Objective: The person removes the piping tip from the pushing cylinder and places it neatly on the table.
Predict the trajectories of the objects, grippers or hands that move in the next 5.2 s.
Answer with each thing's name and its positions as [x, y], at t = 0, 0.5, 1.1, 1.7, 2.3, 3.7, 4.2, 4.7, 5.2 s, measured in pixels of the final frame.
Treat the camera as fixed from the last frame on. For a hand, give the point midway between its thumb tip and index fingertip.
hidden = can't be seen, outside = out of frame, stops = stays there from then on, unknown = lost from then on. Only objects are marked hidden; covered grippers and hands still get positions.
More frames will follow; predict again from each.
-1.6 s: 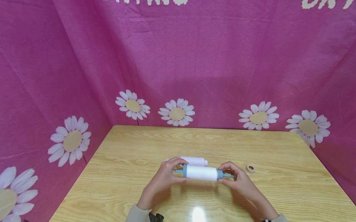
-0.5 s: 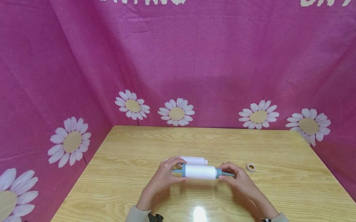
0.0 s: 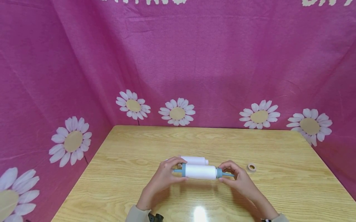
white piping cylinder with blue plunger: [200, 172] [197, 172] [194, 178] [192, 179] [192, 179] [194, 182] stops
blue piping tip: [228, 175] [229, 175] [229, 175] [229, 176] [228, 176] [223, 176] [217, 176] [214, 178] [212, 177]
blue screw ring: [219, 173] [222, 171] [222, 171] [221, 172] [220, 172] [216, 172] [210, 173] [207, 175] [206, 175]
left hand: [190, 168] [187, 169] [185, 174] [184, 175] [184, 175] [194, 169] [201, 171] [207, 173] [206, 172]
right hand: [219, 170] [221, 169] [222, 169] [221, 168] [221, 169] [216, 169] [211, 171] [208, 173] [213, 167]

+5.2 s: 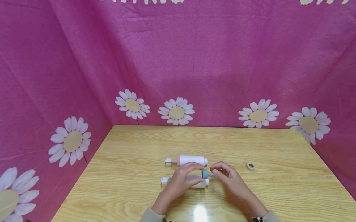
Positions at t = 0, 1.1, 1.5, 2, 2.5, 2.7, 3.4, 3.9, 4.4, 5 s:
blue piping tip: [211, 176] [210, 174] [209, 174] [209, 174] [208, 175] [207, 175] [205, 175] stops
blue screw ring: [205, 174] [203, 173] [205, 174] [204, 174] [205, 175] [205, 175] [206, 175] [208, 174] [214, 172] [224, 172]
right hand: [212, 166] [215, 172] [213, 172] [211, 169] [205, 171] [206, 171] [207, 171] [208, 170] [214, 168] [225, 168]

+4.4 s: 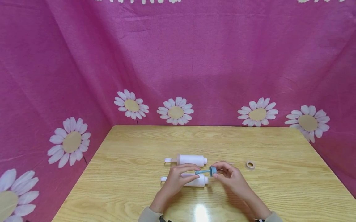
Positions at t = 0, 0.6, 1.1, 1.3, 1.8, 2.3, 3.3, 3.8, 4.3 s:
blue piping tip: [202, 171] [205, 172] [212, 172] [214, 173] [220, 173] [227, 176] [237, 178] stops
blue screw ring: [213, 171] [224, 171] [234, 171] [237, 172] [247, 172] [254, 173] [261, 175] [261, 178] [261, 182]
left hand: [201, 171] [204, 171] [211, 172] [213, 172] [219, 172] [226, 175] [235, 177] stops
right hand: [213, 168] [224, 167] [233, 169] [237, 168] [246, 168] [253, 169] [260, 171] [258, 174] [257, 179]

